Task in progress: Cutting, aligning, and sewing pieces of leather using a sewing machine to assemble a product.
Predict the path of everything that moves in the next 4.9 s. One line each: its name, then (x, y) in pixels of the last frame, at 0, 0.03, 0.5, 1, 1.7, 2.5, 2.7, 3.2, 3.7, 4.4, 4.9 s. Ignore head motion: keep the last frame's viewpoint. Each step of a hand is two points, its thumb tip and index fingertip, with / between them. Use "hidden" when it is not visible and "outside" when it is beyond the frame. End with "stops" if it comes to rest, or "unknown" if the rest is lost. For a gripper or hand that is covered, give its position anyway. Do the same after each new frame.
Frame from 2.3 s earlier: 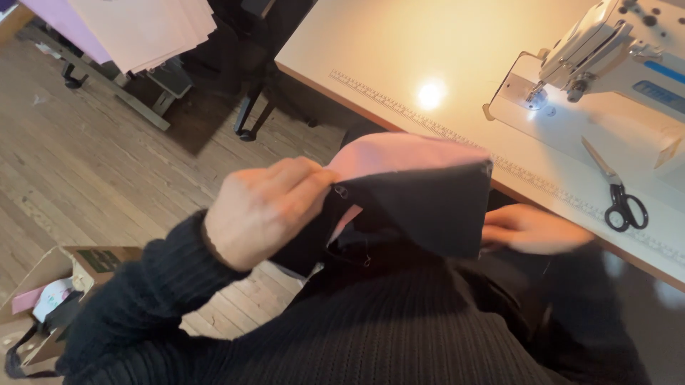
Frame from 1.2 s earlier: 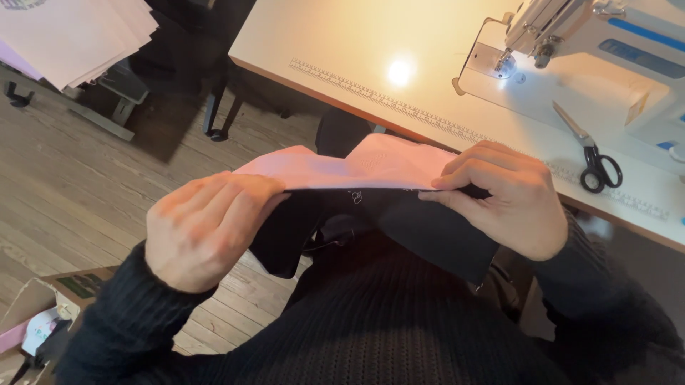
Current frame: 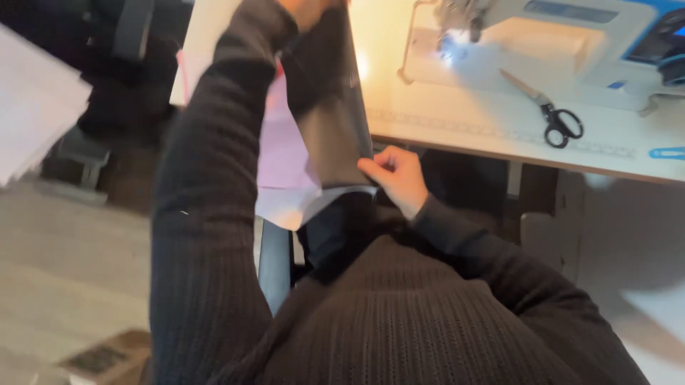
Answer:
black, pink and white leather piece: (298, 123) (299, 127) (313, 120) (297, 120) (294, 115) (298, 101) (295, 98) (300, 88) (294, 88) (296, 96) (300, 85)
left hand: (338, 10)/(343, 11) (338, 10)/(343, 11) (351, 39)/(361, 35) (336, 44)/(335, 44) (302, 65)/(303, 28) (305, 74)/(284, 47) (295, 49)/(280, 11) outside (338, 65)/(336, 42) (353, 99)/(371, 70) (357, 104)/(377, 79)
right hand: (364, 171)/(372, 175) (364, 171)/(372, 175) (365, 158)/(367, 154) (365, 149)/(364, 149) (365, 147)/(363, 151) (366, 145)/(366, 147) (368, 146)/(366, 148) (371, 144)/(369, 146) (372, 139)/(369, 144) (367, 150)/(369, 157) (368, 141)/(366, 145)

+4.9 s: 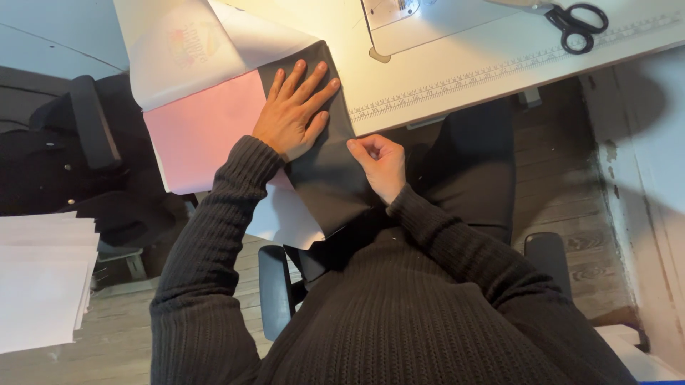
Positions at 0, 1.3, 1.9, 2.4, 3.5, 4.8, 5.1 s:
black, pink and white leather piece: (262, 120) (271, 146) (287, 177) (318, 192) (325, 204) (255, 114) (262, 119)
left hand: (326, 115)/(336, 80) (347, 176)/(351, 121) (330, 145)/(340, 85) (309, 165)/(312, 150) (278, 173)/(279, 161) unknown
right hand: (353, 145)/(353, 148) (359, 149)/(358, 158) (351, 173)/(354, 166) (361, 180)/(363, 172) (402, 204)/(393, 181) (350, 169)/(359, 174) (359, 168)/(364, 173)

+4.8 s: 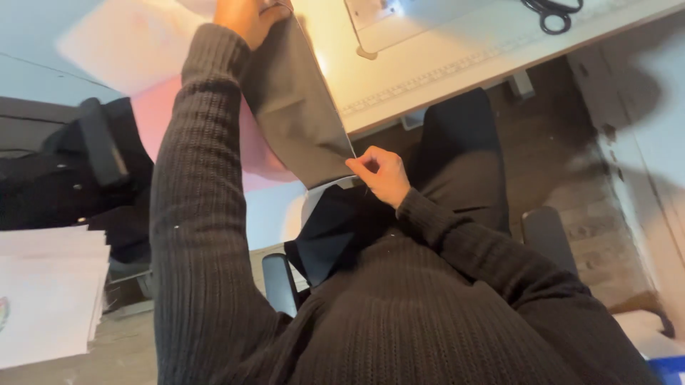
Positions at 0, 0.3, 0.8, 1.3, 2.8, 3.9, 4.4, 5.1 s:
black, pink and white leather piece: (255, 112) (262, 119) (277, 142) (281, 145) (274, 162) (246, 113) stops
right hand: (350, 163)/(359, 168) (358, 163)/(363, 169) (363, 170)/(364, 167) (355, 142)/(357, 149) (358, 162)/(362, 167) (353, 167)/(351, 167) (353, 169)/(351, 166) (351, 176)/(350, 175)

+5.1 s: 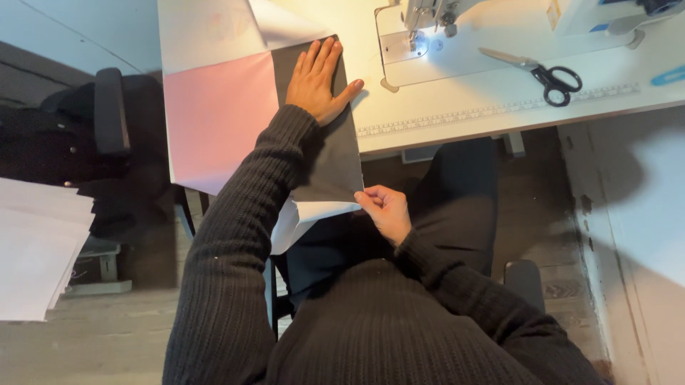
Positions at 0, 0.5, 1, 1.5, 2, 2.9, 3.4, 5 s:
black, pink and white leather piece: (270, 115) (264, 111) (264, 114) (267, 116) (267, 116) (267, 116) (267, 116) (270, 100)
left hand: (360, 88)/(332, 44) (342, 90)/(328, 51) (332, 88)/(324, 47) (324, 86)/(318, 45) (324, 85)/(321, 50) (324, 84)/(323, 54) (327, 88)/(323, 56) (350, 87)/(348, 59)
right hand: (359, 197)/(357, 196) (364, 87)/(368, 77) (359, 77)/(364, 77) (359, 85)/(359, 77) (370, 75)/(371, 72) (366, 74)/(364, 71) (357, 77)/(357, 56) unknown

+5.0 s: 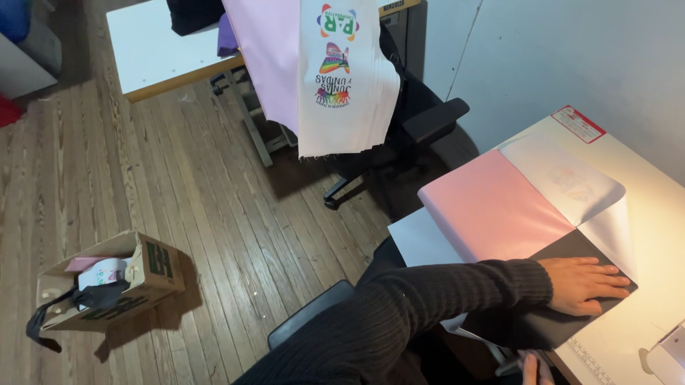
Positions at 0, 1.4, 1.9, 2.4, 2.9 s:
black, pink and white leather piece: (530, 230) (527, 252) (530, 278) (546, 282) (548, 285)
left hand: (598, 306)/(626, 293) (627, 314)/(658, 300) (630, 344)/(661, 325) (643, 364)/(683, 347) (649, 369)/outside

